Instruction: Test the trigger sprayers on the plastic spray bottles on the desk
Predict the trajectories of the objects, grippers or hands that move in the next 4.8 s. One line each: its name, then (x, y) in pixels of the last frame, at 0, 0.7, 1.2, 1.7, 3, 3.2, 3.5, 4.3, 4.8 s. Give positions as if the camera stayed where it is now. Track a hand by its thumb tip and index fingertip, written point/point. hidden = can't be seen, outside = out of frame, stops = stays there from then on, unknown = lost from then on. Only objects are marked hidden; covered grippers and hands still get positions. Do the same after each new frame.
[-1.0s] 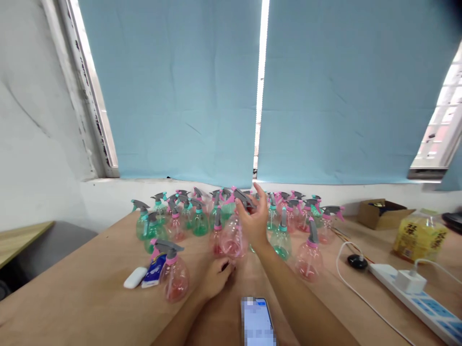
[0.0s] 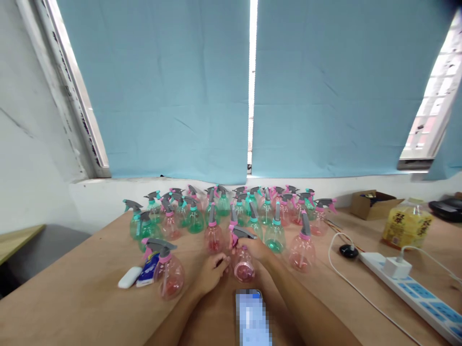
pink spray bottle with grey trigger head: (244, 259) (245, 260) (245, 261) (244, 260) (208, 242) (194, 237) (188, 248) stops
pink spray bottle with grey trigger head: (213, 235) (213, 235) (213, 235) (213, 235) (213, 235) (213, 235) (213, 235) (213, 238) (228, 230)
right hand: (238, 245)/(229, 242) (239, 246)/(229, 242) (238, 246)/(229, 242) (238, 244)/(231, 242) (220, 216)/(222, 225) (196, 220)/(197, 224) (182, 229)/(185, 233) (209, 221)/(209, 223) (235, 203)/(243, 196)

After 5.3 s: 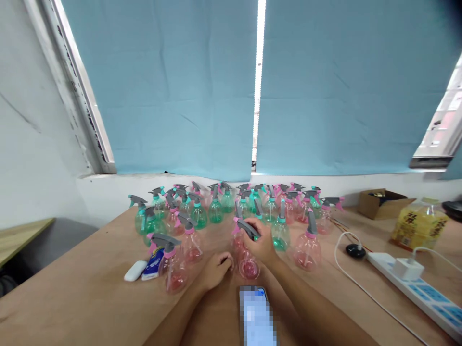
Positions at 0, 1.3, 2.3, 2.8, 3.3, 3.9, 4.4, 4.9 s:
pink spray bottle with grey trigger head: (248, 259) (249, 259) (249, 260) (245, 256) (229, 245) (216, 238) stops
pink spray bottle with grey trigger head: (238, 235) (238, 235) (238, 235) (238, 235) (238, 235) (238, 235) (242, 237) (246, 252)
left hand: (230, 262)/(231, 270) (231, 260)/(231, 269) (231, 260)/(232, 270) (229, 261)/(231, 268) (230, 261)/(230, 264) (222, 249)/(215, 263) (222, 247)/(223, 254) (222, 247)/(221, 260)
right hand: (244, 232)/(243, 225) (243, 244)/(234, 240) (242, 243)/(232, 238) (239, 237)/(237, 229) (229, 245)/(226, 229) (242, 239)/(235, 225) (240, 236)/(239, 236) (243, 233)/(251, 223)

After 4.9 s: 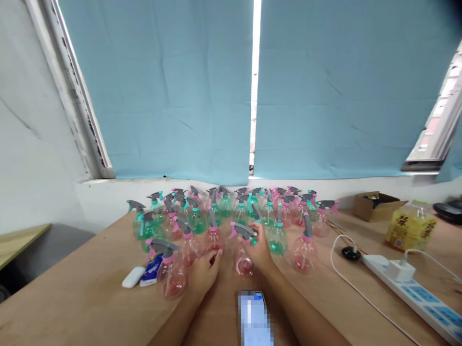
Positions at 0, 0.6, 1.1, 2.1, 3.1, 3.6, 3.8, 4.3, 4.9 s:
pink spray bottle with grey trigger head: (244, 256) (246, 258) (246, 258) (246, 257) (241, 248) (237, 238) stops
green spray bottle with grey trigger head: (257, 223) (257, 223) (257, 223) (257, 223) (257, 223) (257, 223) (257, 223) (257, 223) (259, 245)
left hand: (220, 252)/(220, 264) (221, 254)/(222, 264) (223, 255)/(221, 267) (225, 257)/(222, 269) (225, 258)/(223, 271) stops
right hand: (242, 237)/(249, 227) (241, 244)/(234, 241) (242, 243)/(234, 238) (241, 242)/(235, 240) (238, 241)/(240, 220) (236, 238)/(240, 221) (238, 238)/(242, 220) (253, 229)/(250, 218) (252, 228)/(263, 214)

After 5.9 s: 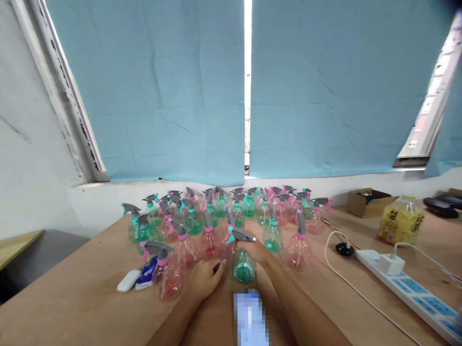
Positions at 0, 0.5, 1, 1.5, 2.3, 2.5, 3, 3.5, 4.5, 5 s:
green spray bottle with grey trigger head: (244, 262) (243, 262) (242, 261) (242, 262) (250, 246) (248, 242) (248, 235) (247, 229) stops
green spray bottle with grey trigger head: (272, 235) (272, 235) (272, 235) (272, 235) (272, 235) (272, 235) (272, 235) (273, 232) (264, 247) (250, 262)
right hand: (237, 247)/(231, 245) (237, 247)/(229, 243) (236, 245)/(228, 242) (235, 244)/(228, 240) (250, 228)/(254, 223) (249, 235)/(253, 224) (249, 231)/(254, 217) (264, 232)/(262, 222) (261, 230)/(267, 217) (245, 246)/(238, 233)

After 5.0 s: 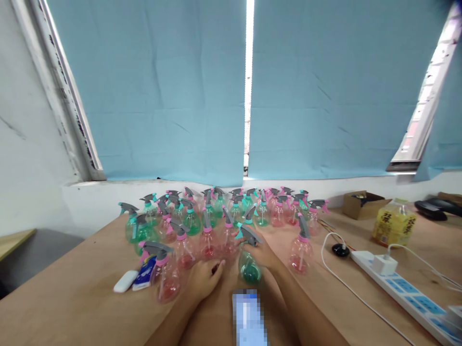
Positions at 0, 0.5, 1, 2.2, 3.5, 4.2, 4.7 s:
green spray bottle with grey trigger head: (249, 262) (245, 265) (245, 264) (245, 264) (272, 237) (268, 231) (268, 231)
left hand: (224, 262)/(219, 278) (223, 263)/(218, 278) (226, 267)/(221, 278) (227, 269)/(224, 275) (227, 267)/(227, 272) stops
right hand: (244, 246)/(237, 234) (239, 248)/(232, 246) (239, 248)/(231, 243) (239, 247)/(230, 241) (269, 228)/(274, 218) (265, 236)/(272, 223) (297, 224)/(303, 213)

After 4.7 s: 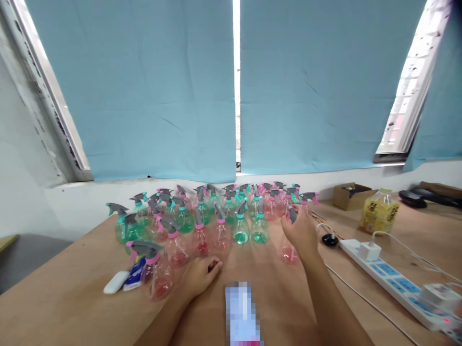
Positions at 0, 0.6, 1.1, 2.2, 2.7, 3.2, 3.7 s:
pink spray bottle with grey trigger head: (290, 241) (249, 253) (240, 254) (237, 255) (237, 255) (238, 254) (272, 248)
left hand: (220, 263)/(219, 267) (220, 263)/(220, 267) (221, 264)/(220, 271) (221, 265)/(219, 272) (221, 265)/(220, 271) (223, 268)/(220, 275) (174, 269)/(159, 264)
right hand: (288, 217)/(294, 206) (243, 235)/(237, 229) (232, 238)/(227, 234) (232, 240)/(230, 238) (232, 240)/(230, 238) (231, 237)/(228, 235) (271, 236)/(271, 225)

